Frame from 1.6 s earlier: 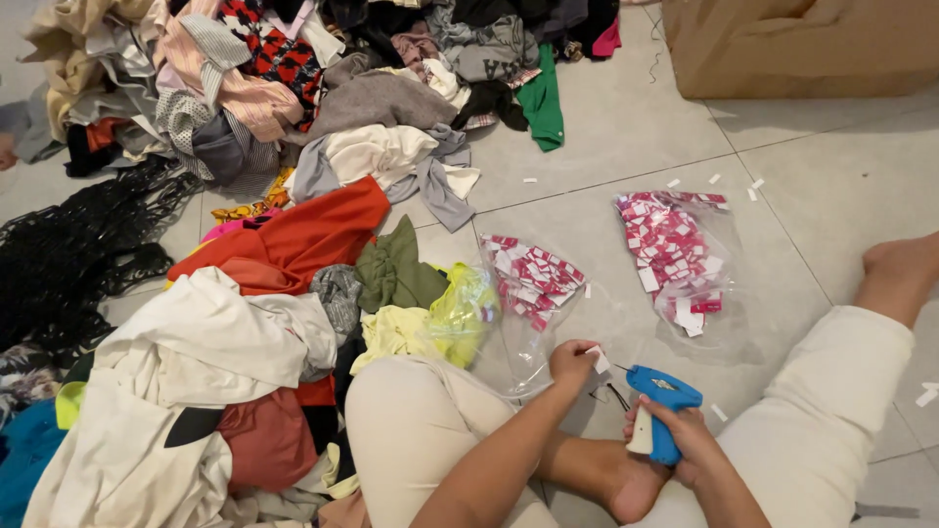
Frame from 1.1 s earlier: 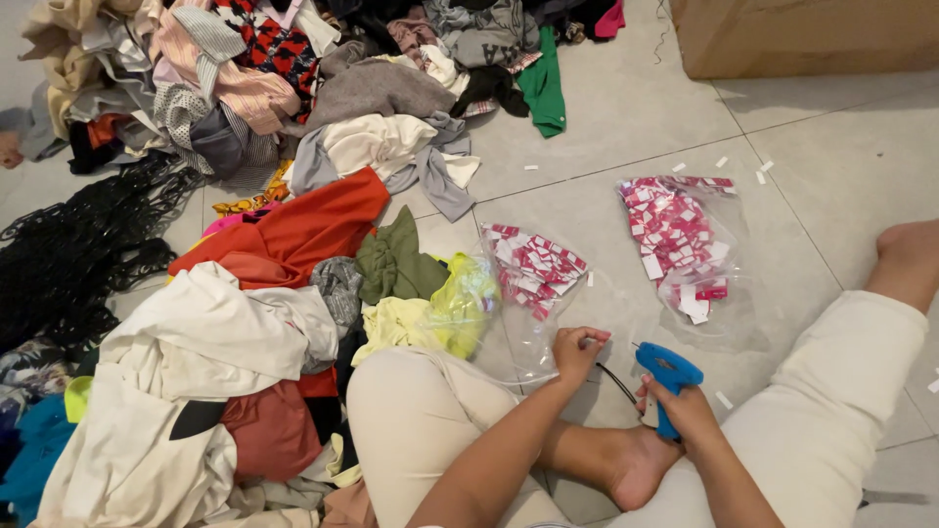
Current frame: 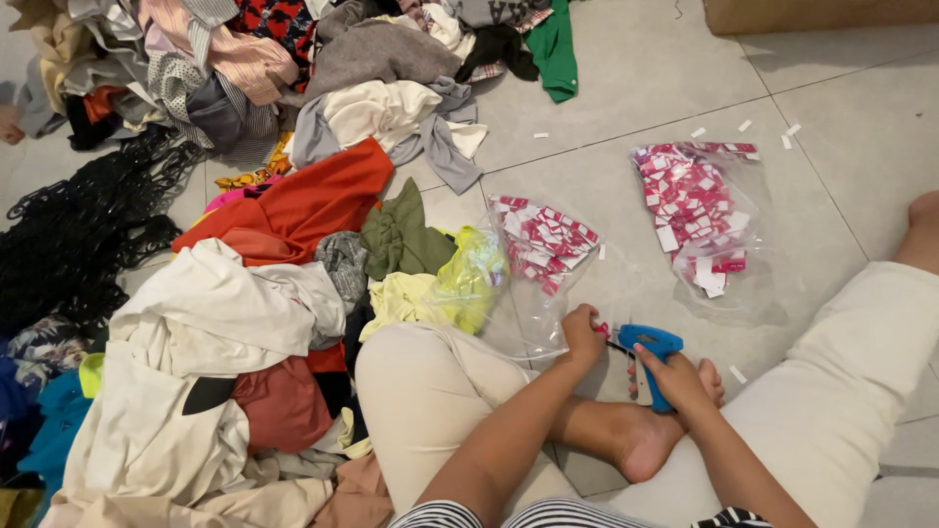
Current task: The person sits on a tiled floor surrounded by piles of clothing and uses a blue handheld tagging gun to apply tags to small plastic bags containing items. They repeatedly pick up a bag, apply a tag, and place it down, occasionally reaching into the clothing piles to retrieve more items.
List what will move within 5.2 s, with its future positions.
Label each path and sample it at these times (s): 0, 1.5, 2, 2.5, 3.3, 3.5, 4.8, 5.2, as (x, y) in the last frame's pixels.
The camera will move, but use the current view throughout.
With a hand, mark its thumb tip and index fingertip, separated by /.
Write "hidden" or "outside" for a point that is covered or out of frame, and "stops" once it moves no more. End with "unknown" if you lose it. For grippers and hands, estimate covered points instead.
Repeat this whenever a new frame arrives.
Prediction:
blue tagging gun: (650, 353) (649, 348) (641, 329) (633, 313) (640, 304) (649, 316) (669, 348) (669, 350)
small pink and white tag: (602, 330) (606, 332) (609, 333) (614, 331) (615, 324) (619, 325) (631, 337) (629, 337)
left hand: (604, 330)/(598, 315) (605, 328)/(604, 326) (605, 336)/(594, 334) (619, 320)/(598, 310) (613, 312)/(612, 319) (623, 308)/(620, 312) (627, 338)/(628, 337) (626, 337)/(628, 336)
right hand: (613, 346)/(632, 364) (603, 346)/(633, 360) (622, 333)/(649, 335) (615, 341)/(645, 339) (626, 315)/(649, 328) (633, 322)/(645, 333) (653, 388)/(653, 336) (660, 357)/(651, 342)

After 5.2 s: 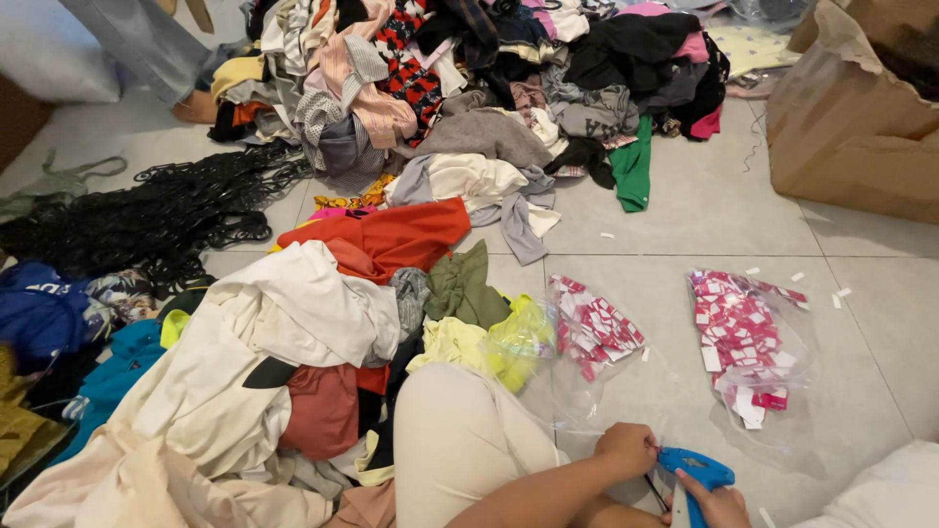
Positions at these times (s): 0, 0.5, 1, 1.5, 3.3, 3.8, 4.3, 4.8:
blue tagging gun: (691, 477) (705, 478) (740, 487) (807, 525) (771, 487) (764, 487) stops
small pink and white tag: (656, 449) (643, 434) (637, 433) (721, 416) hidden hidden hidden hidden
left hand: (653, 448)/(654, 448) (643, 439)/(647, 435) (643, 444)/(641, 448) (718, 421)/(718, 413) outside (527, 412)/(529, 388) (579, 384)/(586, 361) (570, 349)/(572, 319)
right hand: (681, 481)/(673, 463) (687, 468)/(672, 473) (721, 472)/(709, 474) (798, 501)/(781, 497) (765, 462)/(748, 465) (752, 461)/(739, 465) stops

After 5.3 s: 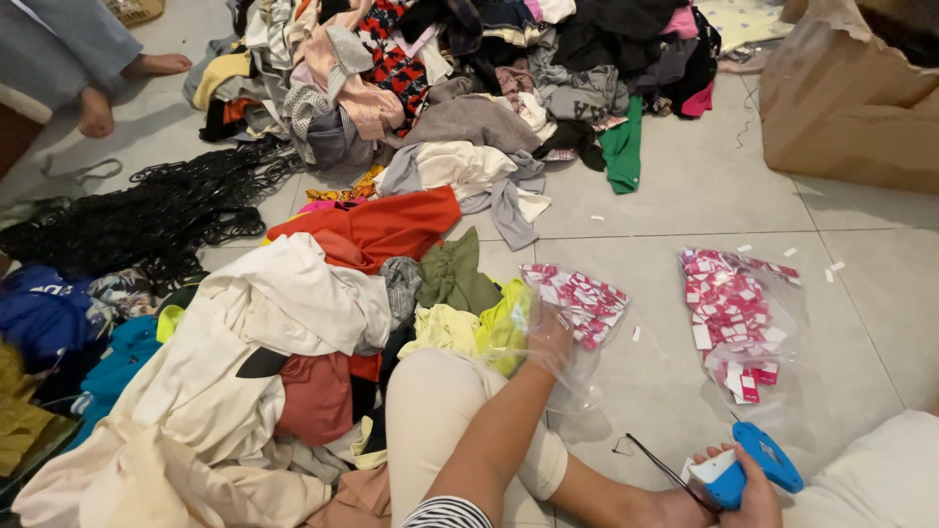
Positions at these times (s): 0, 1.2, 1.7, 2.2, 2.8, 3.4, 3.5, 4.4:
blue tagging gun: (750, 465) (741, 457) (738, 454) (737, 455) (733, 451) (710, 450) stops
smaller clear plastic bag of pink tags: (569, 318) (570, 313) (560, 304) stops
small pink and white tag: hidden hidden hidden hidden hidden (682, 446) (681, 455) (666, 459)
left hand: (566, 318)/(559, 301) (576, 329)/(570, 333) (577, 322)/(577, 279) (516, 318)/(518, 307) (575, 373)/(560, 375) (667, 456)/(666, 449) (679, 466)/(679, 455) (657, 437)/(640, 431)
right hand: (736, 440)/(726, 446) (727, 434)/(718, 438) (722, 432)/(711, 437) (721, 433)/(713, 438) (718, 432)/(705, 431) (682, 441)/(677, 434) (679, 448)/(677, 437) (677, 449)/(679, 442)

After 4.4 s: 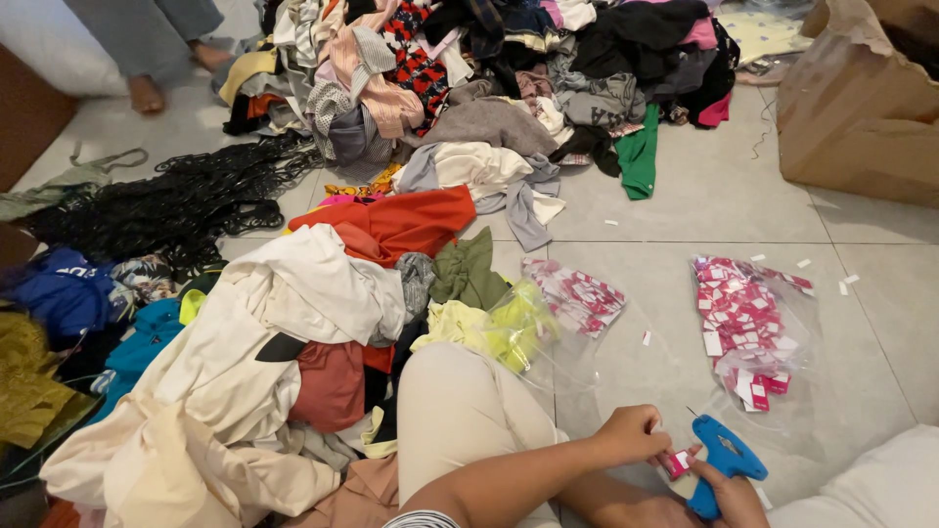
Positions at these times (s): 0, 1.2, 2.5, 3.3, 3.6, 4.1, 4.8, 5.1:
left hand: (668, 441)/(651, 434) (647, 452)/(647, 434) (651, 440)/(649, 448) (676, 455)/(665, 458) (659, 449)/(662, 451) (665, 450)/(659, 456) (668, 430)/(655, 454) (668, 435)/(659, 445)

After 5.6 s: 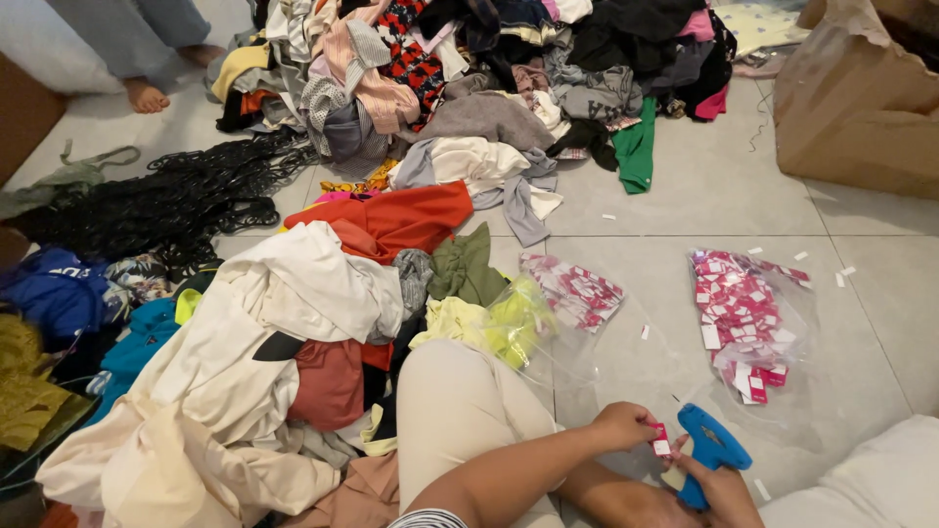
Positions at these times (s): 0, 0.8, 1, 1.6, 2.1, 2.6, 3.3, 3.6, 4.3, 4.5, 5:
blue tagging gun: (709, 449) (708, 448) (710, 447) (710, 447) (713, 447) (719, 444) (710, 439) (705, 439) (673, 442) stops
small pink and white tag: (660, 440) (661, 444) (663, 434) (662, 436) (658, 440) (668, 438) (664, 438) (664, 431) (623, 411) stops
left hand: (661, 432)/(658, 433) (671, 461)/(664, 439) (671, 431)/(649, 437) (669, 429)/(667, 437) (668, 404)/(665, 438) (664, 431)/(663, 428) (661, 438)/(660, 437) (655, 429)/(659, 428) (626, 412)/(620, 413) stops
right hand: (672, 448)/(675, 441) (673, 447)/(674, 439) (674, 446)/(675, 444) (674, 446)/(679, 444) (682, 449)/(689, 445) (684, 445)/(686, 438) (676, 443)/(687, 439) (673, 436)/(702, 441) (666, 425)/(652, 443) (650, 424)/(649, 443) (634, 420)/(644, 441)

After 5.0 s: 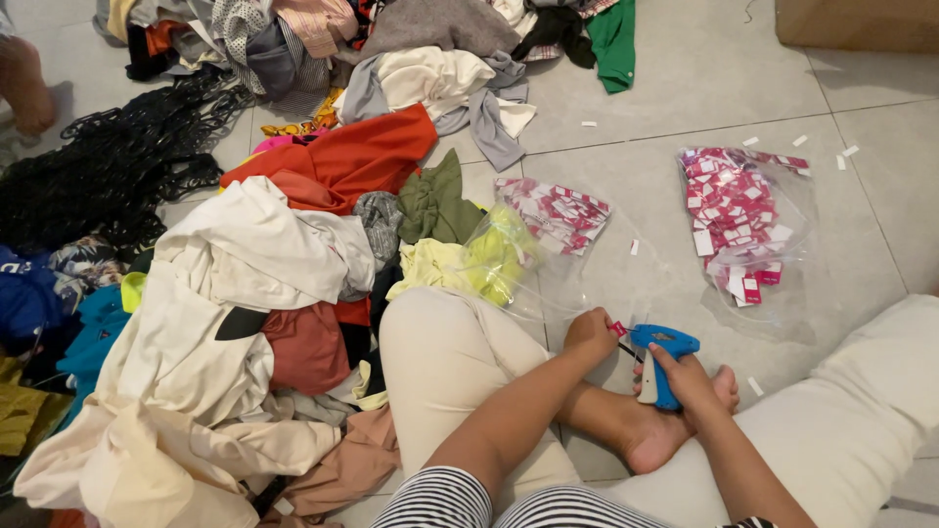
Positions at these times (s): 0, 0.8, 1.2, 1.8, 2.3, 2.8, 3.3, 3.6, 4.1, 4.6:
blue tagging gun: (662, 355) (661, 354) (661, 355) (661, 356) (662, 355) (645, 325) (636, 313) (639, 317) (633, 317) (641, 324)
right hand: (622, 342)/(635, 358) (615, 342)/(637, 358) (613, 343)/(635, 360) (614, 343)/(637, 359) (614, 346)/(637, 362) (627, 330)/(651, 325) (611, 337)/(640, 335) (618, 340)/(639, 339) (617, 337)/(638, 334) (632, 337)/(639, 354)

